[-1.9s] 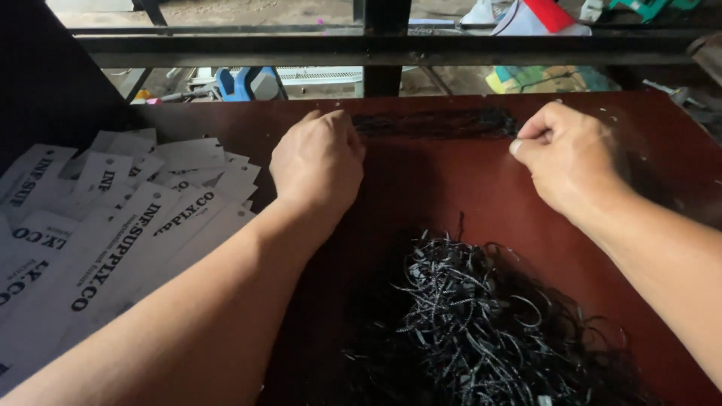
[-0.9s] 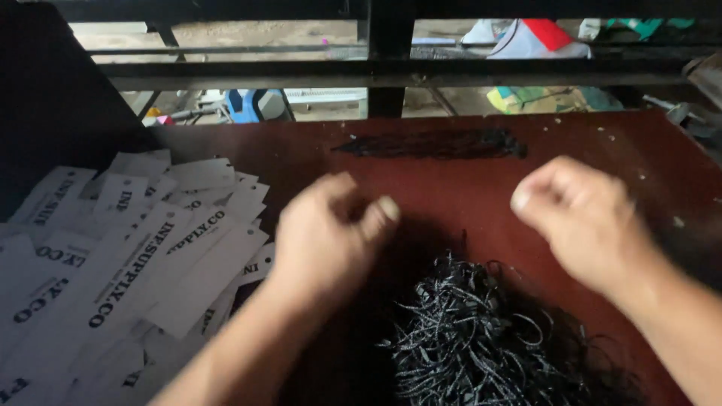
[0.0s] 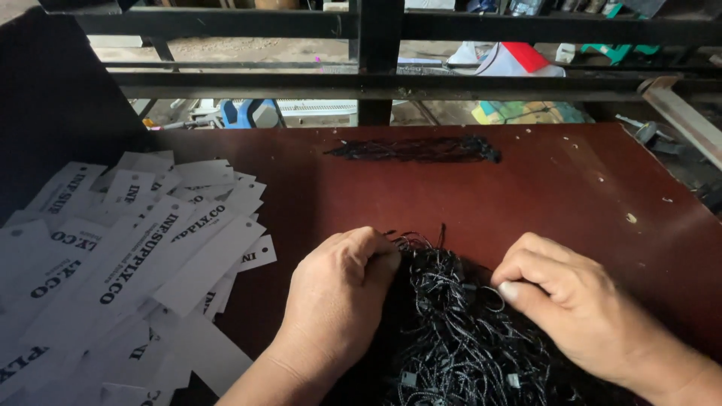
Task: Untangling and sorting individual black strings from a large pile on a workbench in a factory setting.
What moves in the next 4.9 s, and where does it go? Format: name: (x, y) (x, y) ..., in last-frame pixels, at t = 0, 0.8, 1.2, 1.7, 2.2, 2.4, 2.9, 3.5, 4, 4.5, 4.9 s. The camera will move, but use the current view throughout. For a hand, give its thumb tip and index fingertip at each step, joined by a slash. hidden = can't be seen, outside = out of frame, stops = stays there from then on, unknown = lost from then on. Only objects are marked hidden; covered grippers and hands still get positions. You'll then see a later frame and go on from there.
black tag string: (492, 298) (511, 280) (506, 238) (544, 234) (492, 268) (508, 272) (493, 239) (475, 218) (542, 175) (488, 182) (435, 197)
white paper hang tag: (210, 352) (210, 352) (210, 352) (210, 352) outside (282, 405) hidden hidden hidden hidden hidden
left hand: (392, 259)/(387, 269) (407, 256)/(393, 250) (619, 246)/(481, 144) (455, 177)/(447, 191) (300, 254)/(327, 283) (303, 399)/(302, 304) (321, 267)/(314, 228) (439, 244)/(433, 277) (429, 238)/(431, 255) (410, 132)/(418, 149) (351, 189)/(338, 208)
right hand: (504, 287)/(502, 298) (537, 264)/(522, 245) (527, 216)/(524, 197) (563, 185)/(551, 184) (518, 251)/(508, 263) (531, 248)/(516, 255) (517, 222)/(497, 217) (524, 154)/(527, 146) (675, 121)/(694, 104) (546, 221)/(542, 218) (519, 195)/(520, 200)

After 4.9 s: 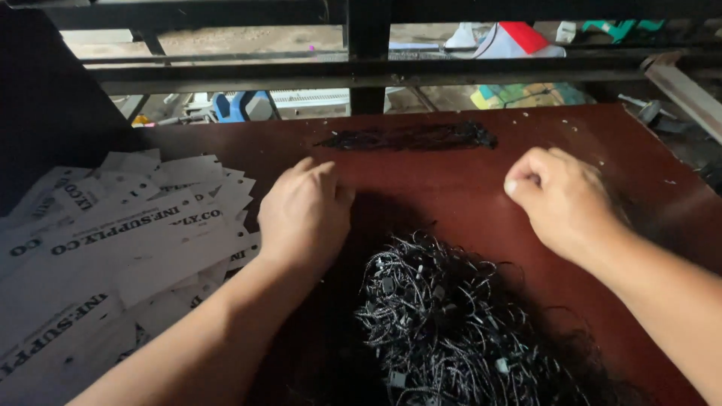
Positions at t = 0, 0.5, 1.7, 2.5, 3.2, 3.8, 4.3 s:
black tag string: (429, 189) (416, 147) hidden hidden hidden hidden hidden
black tag string: hidden hidden hidden (528, 309) (533, 278) (441, 243) (435, 277)
left hand: (342, 184)/(330, 204) (338, 148)/(337, 153) (380, 247)/(377, 237) (394, 254)/(383, 218) (398, 272)/(399, 268) (385, 238)/(408, 236) (418, 298)/(401, 162)
right hand: (515, 184)/(517, 189) (495, 145)/(490, 149) (542, 291)/(525, 295) (541, 303)/(533, 307) (582, 271)/(549, 249) (471, 235)/(458, 209) (452, 293)/(434, 271)

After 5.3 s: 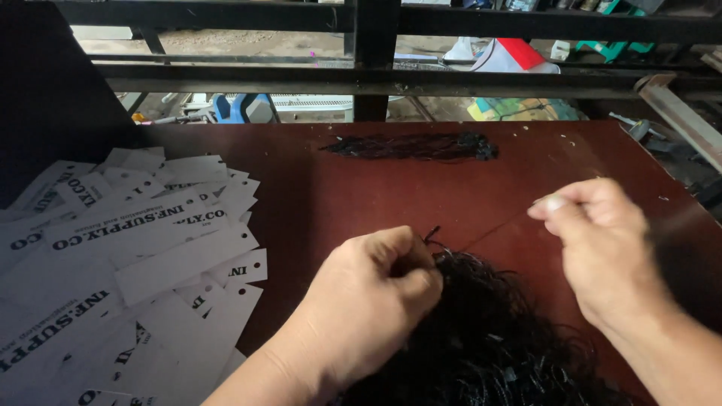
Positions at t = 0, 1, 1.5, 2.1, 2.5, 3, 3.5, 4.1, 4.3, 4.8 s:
black tag string: (485, 235) (482, 228) (453, 199) (418, 157) (418, 151) hidden hidden hidden hidden hidden
black tag string: hidden hidden hidden hidden hidden hidden (465, 286) (475, 257) (470, 245) (471, 256)
left hand: (429, 282)/(427, 292) (426, 260)/(398, 246) (361, 197)/(377, 213) (341, 153)/(333, 154) (347, 149)/(335, 151) (319, 154)/(321, 153) (397, 263)/(387, 265) (391, 263)/(382, 269) (391, 263)/(381, 266) (348, 211)/(382, 231)
right hand: (554, 202)/(554, 198) (563, 207)/(562, 202) (542, 200)/(540, 202) (490, 162)/(490, 164) (490, 158)/(491, 159) (532, 160)/(536, 150) (469, 276)/(467, 283) (497, 254)/(473, 245) (495, 249)/(498, 246) (492, 251)/(479, 250)

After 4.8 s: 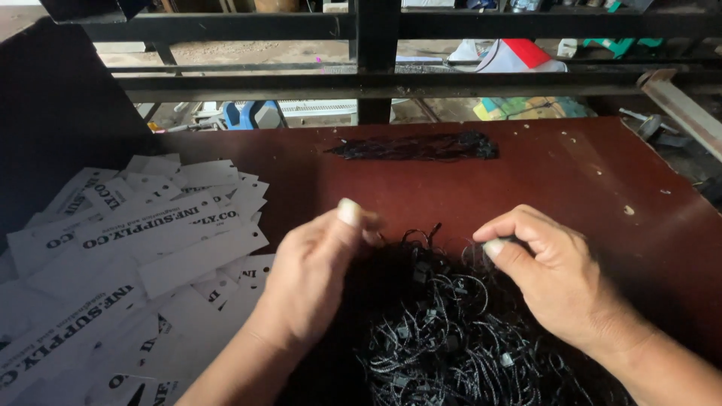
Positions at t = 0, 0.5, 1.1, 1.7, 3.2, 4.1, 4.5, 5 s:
black tag string: (472, 250) (468, 242) (465, 239) (467, 238) (498, 240) (491, 223) (504, 245) (478, 215)
left hand: (350, 207)/(385, 227) (426, 271)/(399, 271) (409, 256)/(395, 269) (479, 250)/(446, 282) (541, 295)/(492, 308) (431, 242)/(431, 245) (476, 281)/(460, 294) (395, 216)/(415, 183)
right hand: (491, 244)/(479, 244) (489, 246)/(486, 236) (492, 244)/(486, 232) (479, 275)/(479, 256) (532, 204)/(531, 211) (545, 199)/(545, 208) (557, 194)/(559, 197) (549, 198)/(548, 202)

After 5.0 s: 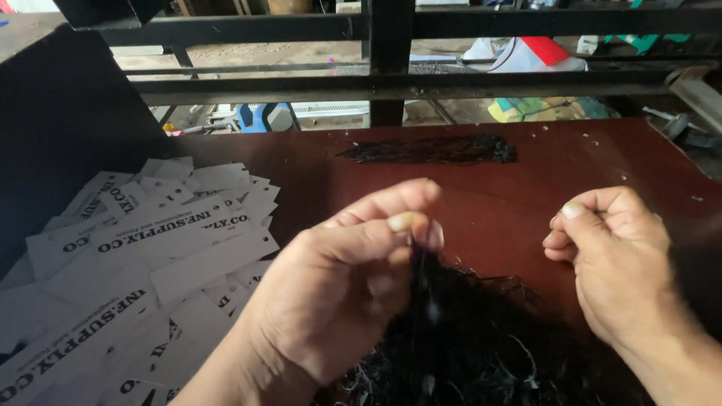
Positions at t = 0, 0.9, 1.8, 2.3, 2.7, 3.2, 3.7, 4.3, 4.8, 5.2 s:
black tag string: (496, 226) (457, 193) (425, 200) (441, 168) (440, 160) hidden hidden hidden hidden hidden
left hand: (410, 229)/(431, 194) (382, 161)/(380, 176) (333, 195)/(354, 177) (360, 171)/(360, 177) (366, 161)/(360, 159) (358, 154)/(362, 153) (426, 253)/(412, 253) (395, 232)/(385, 246) (404, 249)/(402, 260) (408, 252)/(405, 260)
right hand: (572, 207)/(570, 211) (538, 222)/(538, 224) (510, 205)/(511, 211) (518, 169)/(520, 177) (511, 156)/(516, 163) (527, 168)/(528, 172) (504, 279)/(488, 268) (505, 254)/(489, 236) (550, 283)/(525, 279) (545, 290)/(543, 296)

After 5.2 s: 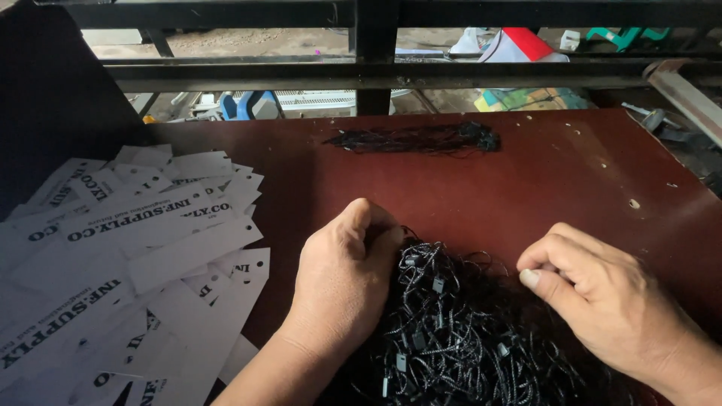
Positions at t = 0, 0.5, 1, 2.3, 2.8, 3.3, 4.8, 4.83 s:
black tag string: (513, 277) (526, 280) (519, 232) (526, 181) (446, 176) (424, 152) hidden hidden
left hand: (394, 235)/(392, 244) (401, 229)/(393, 239) (532, 254)/(519, 244) (483, 176)/(477, 157) (350, 179)/(352, 185) (353, 153)/(341, 150) (357, 194)/(345, 202) (357, 194)/(346, 202)
right hand: (531, 273)/(528, 279) (539, 255)/(542, 271) (518, 204)/(522, 194) (562, 153)/(551, 153) (527, 181)/(524, 181) (497, 156)/(494, 159) (487, 260)/(462, 258) (487, 263)/(460, 259)

